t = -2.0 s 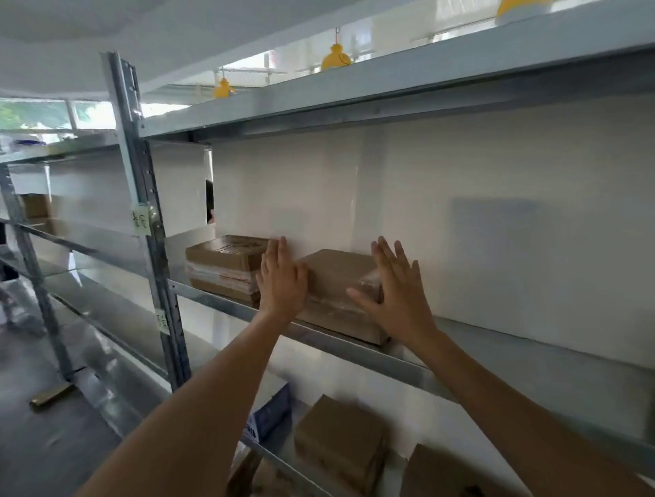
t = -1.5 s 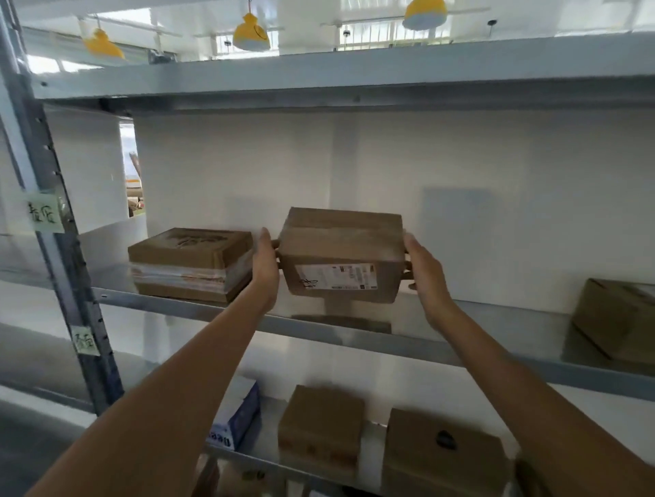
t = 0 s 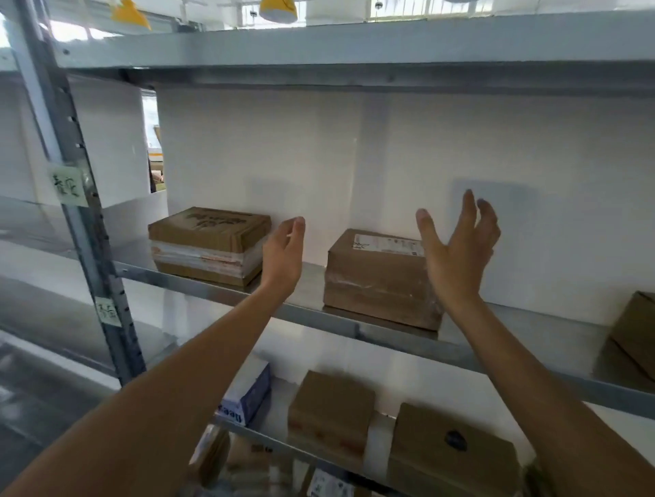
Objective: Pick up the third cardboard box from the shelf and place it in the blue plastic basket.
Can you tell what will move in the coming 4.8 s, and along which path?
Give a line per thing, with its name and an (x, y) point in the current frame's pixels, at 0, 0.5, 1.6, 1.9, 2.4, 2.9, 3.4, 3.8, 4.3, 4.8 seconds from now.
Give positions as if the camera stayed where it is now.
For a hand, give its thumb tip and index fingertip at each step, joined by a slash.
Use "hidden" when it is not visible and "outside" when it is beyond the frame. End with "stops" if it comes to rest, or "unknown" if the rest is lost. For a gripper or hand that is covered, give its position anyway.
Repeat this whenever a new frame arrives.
flat brown cardboard box with handwritten white note: (210, 245) (210, 245) (179, 215) (179, 209) (190, 206) (170, 202) (197, 210) (285, 233) outside hidden
left hand: (300, 218)/(304, 223) (178, 205)/(165, 180) (120, 190)/(161, 201) (134, 193)/(143, 200) (124, 214)/(149, 230) (123, 185)/(162, 189) (147, 189)/(185, 191) (238, 207)/(277, 213) (516, 353)/(598, 383) unknown
right hand: (425, 210)/(473, 189) (248, 221)/(279, 190) (200, 193)/(229, 194) (203, 192)/(228, 188) (179, 197)/(236, 208) (171, 174)/(197, 182) (212, 188)/(234, 194) (297, 215)/(312, 223) unknown

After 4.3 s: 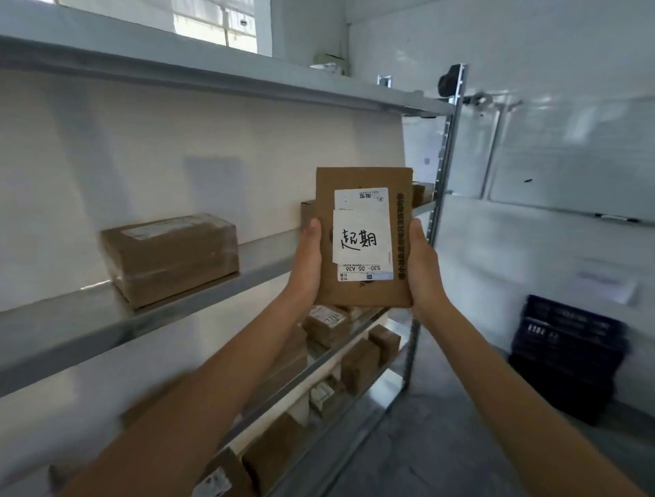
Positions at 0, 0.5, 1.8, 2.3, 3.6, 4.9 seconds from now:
flat brown cardboard box with handwritten white note: (363, 237) (505, 272) (600, 254) (603, 238) (598, 304) (575, 339)
left hand: (316, 218)/(334, 219) (462, 253)/(466, 250) (578, 245)/(575, 247) (586, 231)/(588, 235) (583, 300)/(581, 302) (562, 333)/(557, 331)
right hand: (416, 219)/(384, 226) (539, 268)/(525, 263) (623, 255)/(618, 259) (623, 242)/(620, 246) (614, 303)/(612, 306) (589, 343)/(592, 347)

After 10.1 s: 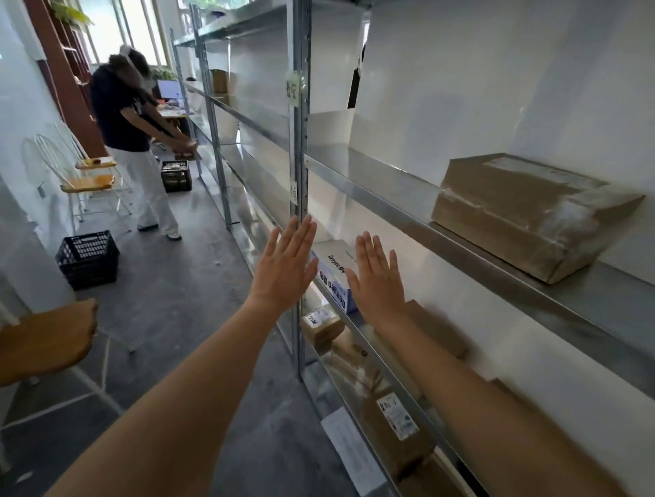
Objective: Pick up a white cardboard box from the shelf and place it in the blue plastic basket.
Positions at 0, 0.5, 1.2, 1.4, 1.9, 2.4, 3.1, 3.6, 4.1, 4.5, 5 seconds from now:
white and blue Deeyeo cardboard box: (336, 272) (336, 272) (336, 272) (340, 269) (346, 275) (341, 264) (333, 265) (321, 257) (319, 258) (320, 281) (323, 339)
left hand: (318, 258)/(309, 224) (324, 236)/(323, 215) (334, 240)/(336, 229) (332, 231)/(332, 229) (329, 243)/(336, 242) (326, 226)/(328, 239) (314, 233)/(320, 236) (298, 227)/(307, 223) (295, 230)/(305, 225) (306, 237)/(318, 235) (320, 279)/(336, 276)
right hand: (346, 270)/(360, 238) (356, 252)/(372, 233) (367, 263)/(393, 261) (358, 267)/(387, 273) (357, 272)/(383, 286) (359, 260)/(365, 272) (346, 262)/(359, 270) (329, 270)/(343, 270) (324, 268)/(338, 268) (312, 294)/(331, 300) (296, 359)/(317, 377)

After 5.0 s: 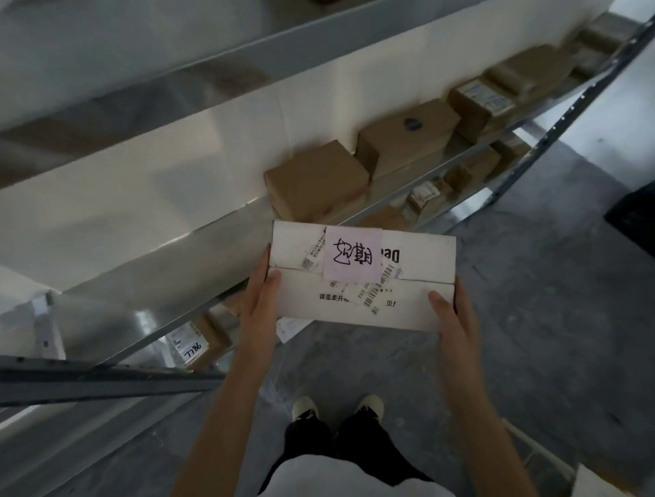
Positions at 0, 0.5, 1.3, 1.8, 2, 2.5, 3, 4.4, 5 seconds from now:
white and blue Deeyeo cardboard box: (362, 275) (494, 270) (638, 234) outside outside outside outside outside outside
left hand: (279, 272)/(277, 244) (422, 243)/(421, 214) (584, 183)/(589, 170) outside outside outside outside outside outside
right hand: (431, 293)/(445, 266) (565, 306)/(580, 289) outside outside outside outside outside outside outside

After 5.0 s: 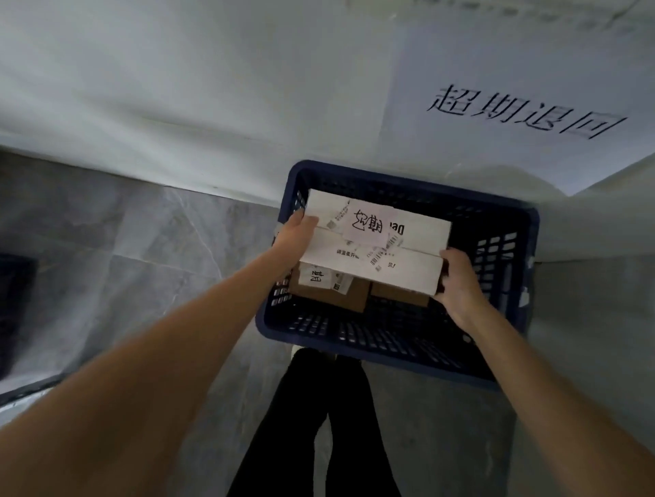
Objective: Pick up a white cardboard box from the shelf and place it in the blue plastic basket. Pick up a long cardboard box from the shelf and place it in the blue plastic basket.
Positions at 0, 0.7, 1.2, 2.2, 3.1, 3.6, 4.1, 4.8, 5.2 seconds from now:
white and blue Deeyeo cardboard box: (375, 242) (364, 220) (375, 216) hidden hidden hidden hidden hidden hidden
left hand: (313, 218)/(312, 210) (324, 203)/(308, 194) (325, 214)/(299, 158) unknown
right hand: (439, 257)/(426, 251) (409, 229)/(410, 226) (437, 219)/(454, 172) unknown

